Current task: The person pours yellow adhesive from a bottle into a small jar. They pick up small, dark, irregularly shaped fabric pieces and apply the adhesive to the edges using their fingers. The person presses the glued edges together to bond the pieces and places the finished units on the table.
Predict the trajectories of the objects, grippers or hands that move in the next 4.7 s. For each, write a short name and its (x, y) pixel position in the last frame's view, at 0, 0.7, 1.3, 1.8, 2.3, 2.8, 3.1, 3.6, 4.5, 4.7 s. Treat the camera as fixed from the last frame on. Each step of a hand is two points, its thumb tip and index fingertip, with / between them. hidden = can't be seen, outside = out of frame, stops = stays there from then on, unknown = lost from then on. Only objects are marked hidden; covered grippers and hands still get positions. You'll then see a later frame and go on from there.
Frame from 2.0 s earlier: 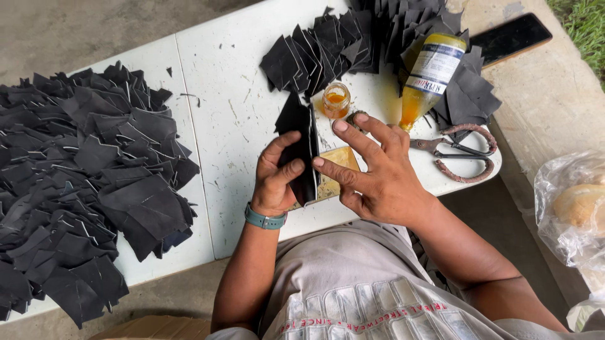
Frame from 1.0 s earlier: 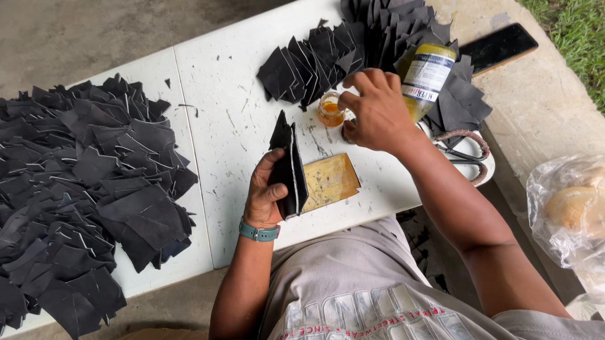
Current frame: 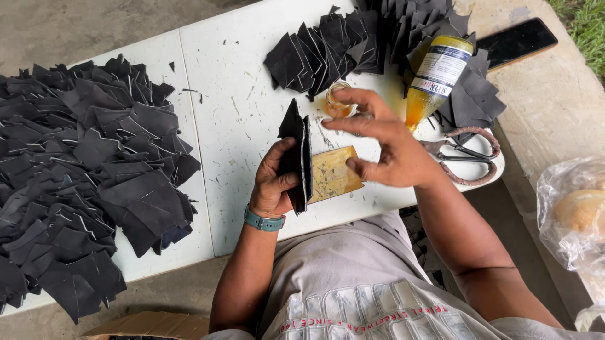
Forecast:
left hand: (296, 177)/(294, 141) (298, 175)/(296, 139) (295, 165)/(290, 128) (295, 164)/(289, 133) (302, 181)/(302, 149) (300, 177)/(300, 146) (300, 170)/(296, 138) (300, 172)/(293, 130) (309, 182)/(305, 142) (304, 180)/(299, 140)
right hand: (354, 165)/(332, 129) (348, 186)/(319, 157) (348, 201)/(320, 189) (341, 196)/(316, 183) (351, 150)/(323, 126) (345, 169)/(327, 159) (348, 193)/(322, 173) (333, 218)/(321, 176) (330, 184)/(318, 143) (341, 217)/(323, 184)

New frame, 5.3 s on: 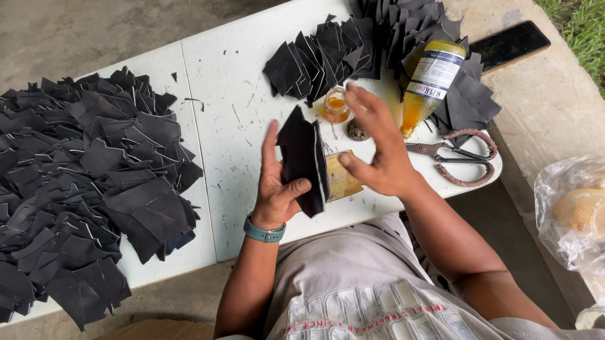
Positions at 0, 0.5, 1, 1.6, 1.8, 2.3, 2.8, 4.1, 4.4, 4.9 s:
stack of dark fabric pieces: (302, 161) (286, 152) (95, 157) (98, 154) (173, 104) (214, 81) (221, 80) stops
stack of dark fabric pieces: hidden hidden hidden hidden hidden hidden (285, 67) (310, 163) (328, 183) (301, 156)
left hand: (307, 184)/(279, 128) (298, 163)/(264, 125) (154, 162)/(81, 144) (159, 151)/(95, 135) (211, 106)/(163, 83) (232, 88)/(193, 55) (306, 90)/(282, 62) (307, 172)/(307, 160) (320, 182)/(319, 184) (310, 163)/(299, 131)
right hand: (340, 158)/(349, 99) (320, 195)/(342, 129) (420, 131)/(442, 91) (421, 127)/(445, 89) (393, 127)/(418, 87) (368, 142)/(385, 98) (374, 141)/(390, 101) (338, 141)/(350, 93) (341, 129)/(339, 104) (345, 128)/(342, 103)

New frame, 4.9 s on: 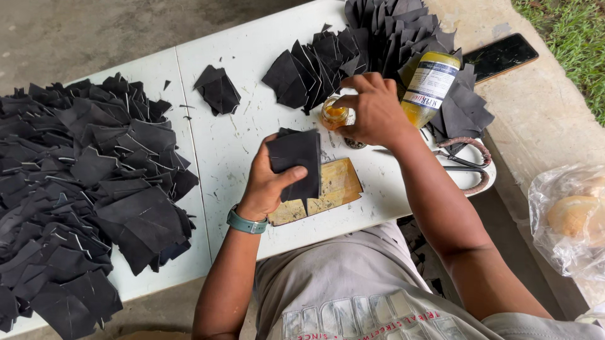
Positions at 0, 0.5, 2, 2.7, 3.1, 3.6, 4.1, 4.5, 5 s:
stack of dark fabric pieces: (296, 164) (291, 164) (297, 184) (294, 174) (294, 170) (289, 170) (294, 176) (300, 183) (301, 189)
left hand: (306, 172)/(295, 139) (301, 166)/(292, 142) (297, 192)/(296, 160) (296, 181)/(288, 159) (291, 178)/(284, 153) (283, 173)/(280, 149) (288, 178)/(289, 153) (294, 187)/(295, 161) (296, 198)/(300, 167)
right hand: (340, 137)/(337, 112) (336, 141)/(344, 97) (339, 190)/(319, 155) (331, 210)/(323, 182) (330, 225)/(314, 188) (334, 260)/(317, 227) (334, 246)/(317, 216) (328, 220)/(318, 187) (329, 202)/(321, 164)

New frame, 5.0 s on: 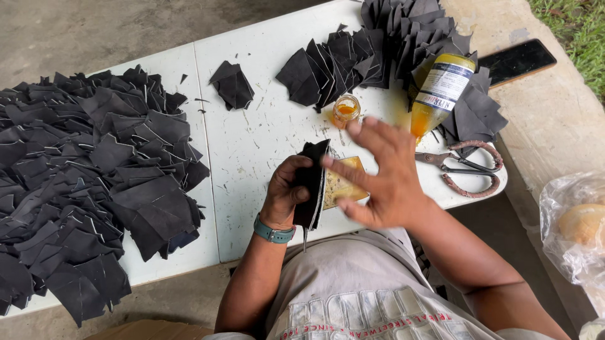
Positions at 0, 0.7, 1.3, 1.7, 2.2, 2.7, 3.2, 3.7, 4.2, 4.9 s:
stack of dark fabric pieces: (310, 184) (305, 177) (305, 170) (308, 171) (305, 162) (306, 162) (312, 168) (319, 175) (310, 176) (308, 166)
left hand: (305, 192)/(310, 163) (297, 183)/(296, 159) (299, 176)/(298, 152) (300, 178)/(300, 153) (297, 167)/(293, 144) (297, 165)/(293, 143) (304, 169)/(302, 149) (307, 174)/(307, 162) (301, 167)/(301, 158) (296, 158)/(299, 148)
right hand: (337, 196)/(330, 159) (357, 125)/(349, 109) (350, 177)/(332, 142) (345, 186)/(326, 158) (347, 195)/(324, 180) (343, 230)/(331, 210) (329, 230)/(324, 186) (336, 217)/(327, 178) (333, 203)/(324, 156) (333, 229)/(323, 191)

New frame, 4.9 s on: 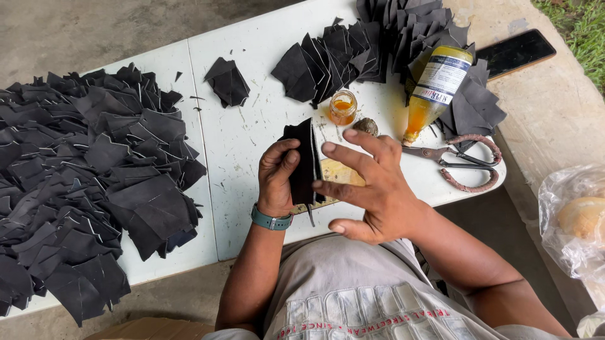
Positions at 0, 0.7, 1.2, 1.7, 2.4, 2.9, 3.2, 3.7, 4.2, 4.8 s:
stack of dark fabric pieces: (302, 162) (300, 171) (258, 139) (226, 127) (244, 127) stops
stack of dark fabric pieces: hidden hidden hidden hidden (297, 56) (292, 57) (290, 57) (291, 61) (298, 63) (289, 71)
left hand: (293, 155)/(296, 144) (290, 160)/(293, 149) (250, 137)/(227, 116) (223, 120)/(197, 100) (324, 84)/(303, 65) (295, 73)/(299, 66) (321, 76)/(311, 72) (318, 73)/(309, 71) (312, 74)/(303, 68) (323, 77)/(313, 68)
right hand: (330, 226)/(319, 188) (328, 213)/(318, 171) (444, 285)/(428, 173) (417, 298)/(447, 293) (333, 259)/(328, 207) (348, 214)/(346, 181) (346, 209)/(344, 180) (344, 187)/(343, 165) (338, 155)/(351, 117) (352, 154)/(362, 119)

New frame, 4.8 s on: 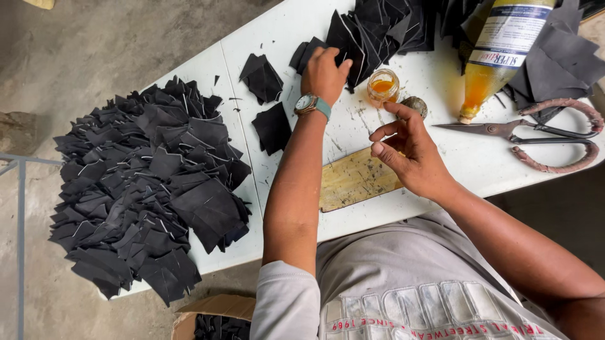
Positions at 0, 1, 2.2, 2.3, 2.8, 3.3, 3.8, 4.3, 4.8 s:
stack of dark fabric pieces: (310, 57) (298, 64) (329, 138) (335, 134) (333, 132) (328, 133) (358, 175) (320, 142) (314, 123)
left hand: (347, 59)/(336, 50) (336, 56)/(331, 58) (300, 130)/(309, 125) (293, 132)/(304, 122) (290, 135)/(299, 123) (296, 149)/(320, 132) (339, 167)/(347, 161) (326, 144)/(327, 127) (316, 129)/(287, 106)
right hand: (376, 147)/(387, 105) (374, 146)/(386, 106) (353, 163)/(371, 101) (363, 161)/(386, 101) (375, 152)/(401, 97) (349, 149)/(369, 96) (376, 113)/(372, 84) (381, 118)/(377, 85) (359, 166)/(364, 95)

